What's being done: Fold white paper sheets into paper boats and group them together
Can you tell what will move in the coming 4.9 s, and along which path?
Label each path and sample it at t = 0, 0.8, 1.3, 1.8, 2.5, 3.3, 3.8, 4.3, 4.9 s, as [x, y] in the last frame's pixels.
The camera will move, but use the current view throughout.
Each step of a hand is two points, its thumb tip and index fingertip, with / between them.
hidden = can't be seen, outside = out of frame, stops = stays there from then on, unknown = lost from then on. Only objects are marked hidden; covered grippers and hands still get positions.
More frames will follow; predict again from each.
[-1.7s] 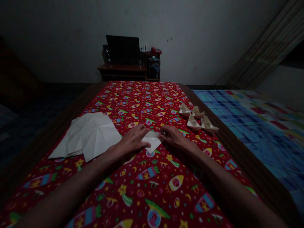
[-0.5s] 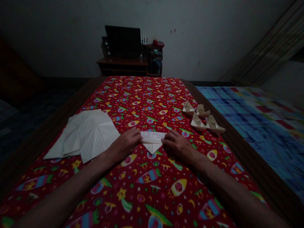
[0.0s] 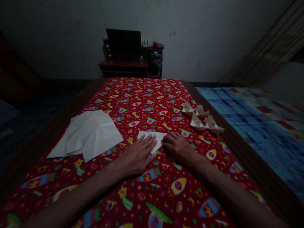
left hand: [151, 156]/[158, 143] [139, 147]/[144, 140] [142, 143]/[143, 132] [141, 140]/[142, 141] [140, 136]/[142, 138] [142, 150]/[150, 142] [153, 160]/[154, 144] [141, 151]/[144, 141] [146, 140]/[146, 132]
right hand: [164, 146]/[161, 146] [164, 148]/[163, 147] [165, 143]/[167, 142] [162, 145]/[162, 142] [159, 142]/[158, 141] [160, 147]/[157, 144] [165, 151]/[158, 144] [175, 152]/[167, 144] [162, 141]/[166, 136]

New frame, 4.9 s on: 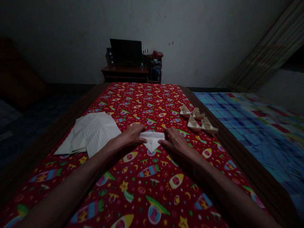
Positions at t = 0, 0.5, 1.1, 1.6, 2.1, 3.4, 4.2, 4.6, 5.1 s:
left hand: [145, 140]/[146, 133] [144, 134]/[143, 134] [144, 151]/[146, 149] [145, 145]/[144, 149] [144, 145]/[139, 148] [156, 162]/[159, 149] [142, 162]/[147, 150] [137, 150]/[143, 146] [143, 147]/[147, 142]
right hand: [161, 141]/[165, 136] [162, 135]/[164, 136] [164, 147]/[163, 148] [165, 145]/[166, 148] [163, 142]/[168, 146] [164, 158]/[155, 147] [163, 156]/[154, 150] [157, 148]/[157, 148] [158, 146]/[157, 147]

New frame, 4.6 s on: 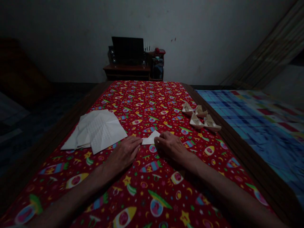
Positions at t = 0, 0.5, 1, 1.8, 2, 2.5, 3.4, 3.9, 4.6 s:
left hand: [140, 146]/[145, 142] [146, 143]/[149, 139] [147, 139]/[149, 128] [146, 140]/[149, 136] [146, 139]/[150, 137] [143, 142]/[149, 139] [152, 149]/[157, 144] [152, 148]/[154, 147] [149, 144]/[149, 146]
right hand: [159, 145]/[159, 145] [160, 143]/[159, 143] [161, 140]/[158, 138] [160, 138]/[158, 136] [159, 139]/[154, 136] [159, 142]/[155, 137] [162, 145]/[158, 142] [163, 145]/[160, 144] [162, 141]/[161, 143]

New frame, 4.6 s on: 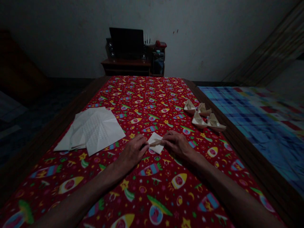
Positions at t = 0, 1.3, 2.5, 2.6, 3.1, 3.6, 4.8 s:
left hand: [149, 145]/[148, 147] [147, 142]/[148, 139] [142, 154]/[156, 143] [141, 154]/[155, 143] [136, 152]/[148, 143] [152, 139]/[148, 145] [150, 139]/[157, 129]
right hand: [162, 142]/[162, 144] [163, 138]/[164, 141] [161, 150]/[153, 142] [161, 154]/[156, 143] [167, 151]/[162, 143] [163, 146]/[162, 147] [160, 142]/[161, 139]

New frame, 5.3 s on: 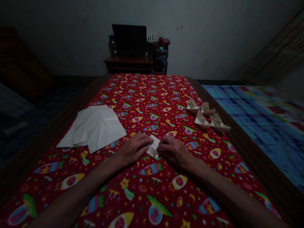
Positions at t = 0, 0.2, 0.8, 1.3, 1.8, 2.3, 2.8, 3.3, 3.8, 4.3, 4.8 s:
left hand: [149, 148]/[154, 144] [147, 146]/[152, 145] [149, 156]/[151, 150] [147, 152]/[150, 150] [145, 144]/[143, 148] [145, 146]/[143, 150] [145, 147]/[152, 138] [152, 160]/[157, 145] [148, 161]/[154, 149] [141, 160]/[149, 150] [142, 148]/[147, 143]
right hand: [159, 153]/[158, 154] [159, 157]/[155, 158] [156, 157]/[154, 155] [159, 151]/[156, 149] [158, 141]/[160, 145] [157, 142]/[161, 146] [156, 142]/[162, 145] [158, 141]/[160, 143] [163, 142]/[165, 143] [160, 161]/[154, 146] [158, 148]/[159, 150]

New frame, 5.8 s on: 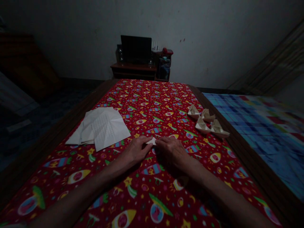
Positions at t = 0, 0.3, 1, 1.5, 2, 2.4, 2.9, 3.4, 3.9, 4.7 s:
white folded paper sheet: [152, 141] [153, 143] [154, 143] [153, 145] [152, 147] stops
left hand: [152, 143]/[155, 141] [155, 144]/[158, 140] [150, 144]/[156, 137] [148, 147]/[155, 139] [147, 147]/[154, 142] [147, 146]/[151, 146] [149, 145]/[155, 144] [146, 154]/[155, 147] [143, 155]/[153, 147] [147, 154]/[150, 151]
right hand: [161, 147]/[155, 144] [161, 145]/[157, 143] [158, 145]/[154, 139] [159, 145]/[155, 140] [158, 145]/[154, 142] [158, 145]/[156, 145] [158, 146]/[156, 147] [158, 154]/[154, 149] [158, 152]/[152, 146] [158, 153]/[157, 155]

